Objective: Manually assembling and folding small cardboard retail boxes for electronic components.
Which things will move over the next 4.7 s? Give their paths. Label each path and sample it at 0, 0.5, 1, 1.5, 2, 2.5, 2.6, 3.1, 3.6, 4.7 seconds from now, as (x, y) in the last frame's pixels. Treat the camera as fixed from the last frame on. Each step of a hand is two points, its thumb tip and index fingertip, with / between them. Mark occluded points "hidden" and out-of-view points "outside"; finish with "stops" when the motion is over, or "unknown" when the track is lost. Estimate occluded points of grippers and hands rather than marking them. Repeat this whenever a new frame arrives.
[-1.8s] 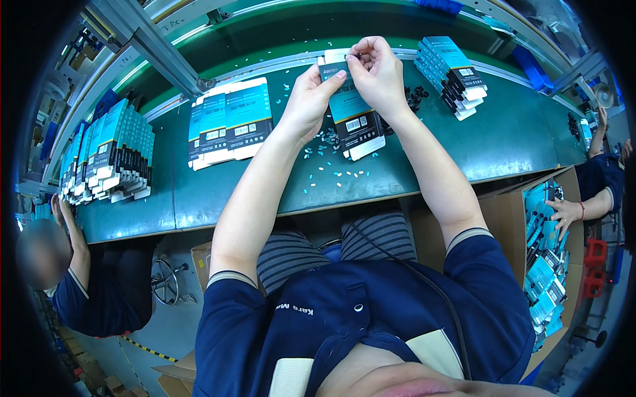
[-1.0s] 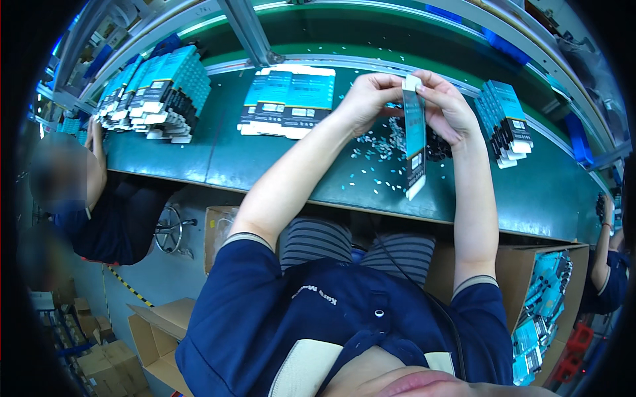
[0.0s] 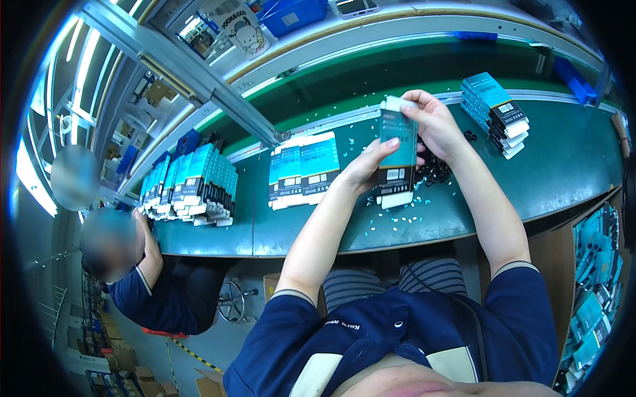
teal and black retail box: (397, 152) (355, 131) (378, 145) (392, 162) (387, 166) (386, 174) (388, 176) (454, 96) (490, 96) (490, 96)
teal and black retail box: (320, 165) (320, 165) (320, 165) (320, 165) (320, 165) (320, 165) (320, 165) (320, 165) (319, 166) (393, 153)
left hand: (397, 138)/(413, 138) (333, 113)/(363, 107) (363, 112)/(378, 118) (380, 118)/(382, 126) (377, 117)/(377, 114) (379, 121)/(370, 131) (387, 121)/(373, 131) (323, 113)/(309, 124) (332, 160)/(299, 140) (382, 122)/(383, 118)
right hand: (405, 106)/(400, 97) (376, 132)/(382, 148) (393, 120)/(395, 110) (413, 111)/(402, 115) (406, 110)/(403, 110) (403, 113)/(410, 121) (401, 111)/(411, 123) (457, 80)/(457, 75) (446, 96)/(446, 89) (389, 108)/(387, 98)

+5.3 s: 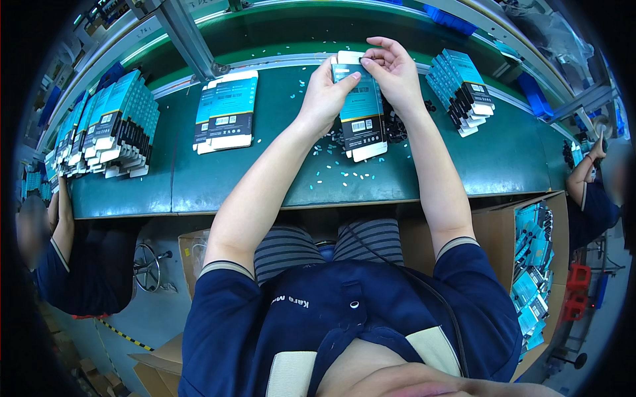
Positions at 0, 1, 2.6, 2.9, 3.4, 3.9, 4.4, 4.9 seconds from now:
teal and black retail box: (360, 107) (366, 113) (313, 63) (331, 68) (345, 84) (353, 101) (350, 110) (468, 66)
left hand: (360, 75)/(358, 62) (343, 56)/(364, 67) (291, 31)/(326, 34) (320, 42)/(344, 48) (331, 46)/(324, 34) (325, 52)/(330, 55) (333, 61)/(325, 63) (317, 44)/(308, 52)
right hand: (364, 60)/(366, 44) (371, 63)/(367, 54) (389, 46)/(374, 41) (349, 72)/(343, 84) (362, 55)/(368, 38) (368, 50)/(360, 53) (362, 57)/(369, 61) (475, 58)/(469, 60)

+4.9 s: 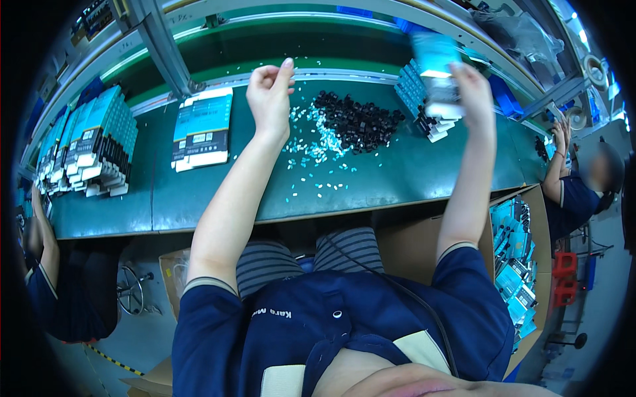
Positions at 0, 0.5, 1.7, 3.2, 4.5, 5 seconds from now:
teal and black retail box: (439, 74) (433, 85) (555, 206) hidden hidden hidden
stack of teal and black boxes: (421, 101) (422, 98) (550, 214) (524, 240) hidden hidden
left hand: (294, 60)/(285, 68) (308, 67)/(299, 73) (295, 66)/(298, 68) (305, 74)/(307, 85) (308, 70)/(311, 83) (260, 95)/(230, 84)
right hand: (446, 66)/(440, 69) (427, 88)/(428, 94) (541, 216)/(567, 219) (523, 230)/(531, 234) (507, 233)/(517, 225) (488, 145)/(488, 129)

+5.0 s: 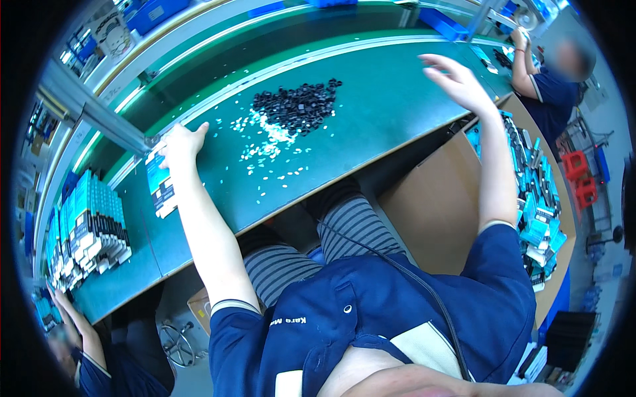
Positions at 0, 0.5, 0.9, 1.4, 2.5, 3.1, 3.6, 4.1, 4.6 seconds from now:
teal and black retail box: (165, 177) (183, 167) (186, 159) (195, 117) (202, 47) (189, 57) (196, 60) (196, 56) (212, 51)
left hand: (205, 126)/(177, 128) (196, 145)/(167, 140) (196, 141)/(169, 137) (203, 87)/(172, 86) (191, 13)/outside (182, 16)/outside (178, 22)/(187, 5) (201, 16)/(205, 3) (182, 14)/(215, 2)
right hand: (429, 72)/(423, 58) (341, 86)/(342, 82) (341, 73)/(345, 72) (303, 51)/(300, 46) outside outside outside outside outside

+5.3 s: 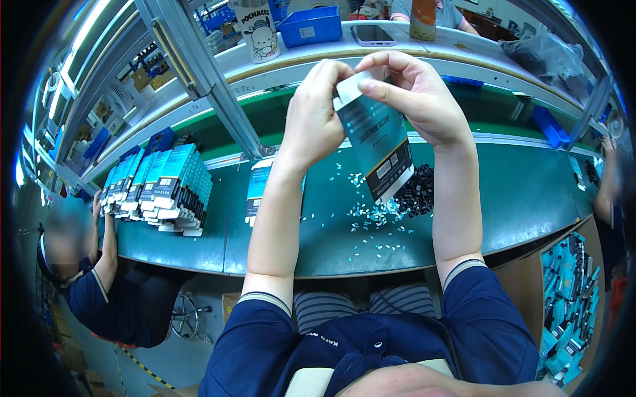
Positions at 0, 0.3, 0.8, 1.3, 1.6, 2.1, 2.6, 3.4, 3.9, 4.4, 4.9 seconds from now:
teal and black retail box: (376, 137) (368, 134) (369, 125) (408, 106) (318, 98) (303, 46) (437, 97) (400, 121) (367, 124) (373, 129) (457, 131)
teal and black retail box: (266, 187) (266, 187) (266, 187) (266, 187) (266, 187) (266, 187) (266, 187) (266, 187) (266, 187) (266, 187) (287, 184)
left hand: (367, 97)/(353, 77) (358, 94)/(348, 83) (372, 71)/(380, 65) (442, 148)/(427, 89) (348, 36)/(381, 27) (293, 25)/(333, 26) (338, 48)/(325, 20) (293, 61)/(293, 54) (310, 73)/(296, 55) (363, 67)/(331, 82) (304, 152)/(296, 129)
right hand: (365, 85)/(359, 70) (372, 82)/(364, 71) (395, 61)/(387, 48) (443, 35)/(429, 9) (416, 41)/(388, 50) (382, 63)/(377, 63) (401, 44)/(411, 29) (354, 54)/(358, 56) (368, 64)/(374, 44) (373, 66)/(394, 65) (455, 124)/(453, 112)

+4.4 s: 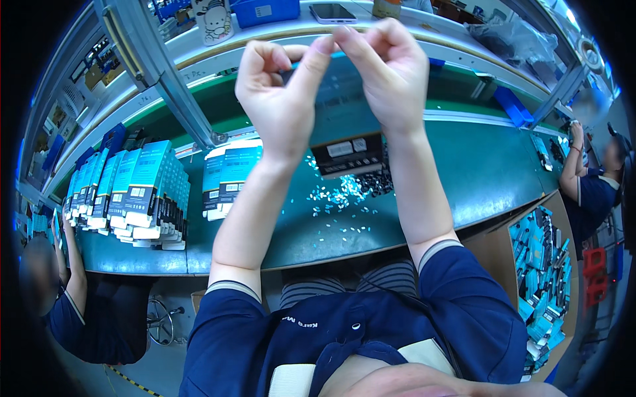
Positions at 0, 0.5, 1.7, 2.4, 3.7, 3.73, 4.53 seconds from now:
teal and black retail box: (341, 114) (416, 110) (384, 124) (384, 124) (384, 124) (384, 124) hidden
teal and black retail box: (238, 174) (243, 175) (281, 141) (300, 118) (289, 122) (291, 123) (335, 133)
left hand: (325, 46)/(288, 64) (258, 139)/(248, 116) (288, 68)/(286, 67) (298, 44)/(313, 44) (307, 43)/(316, 41) (309, 44)/(317, 41) (311, 63)/(316, 54)
right hand: (337, 45)/(358, 44) (414, 103)/(412, 92) (339, 87)/(336, 85) (325, 47)/(324, 35) (311, 48)/(325, 43) (312, 49)/(326, 43) (331, 65)/(322, 49)

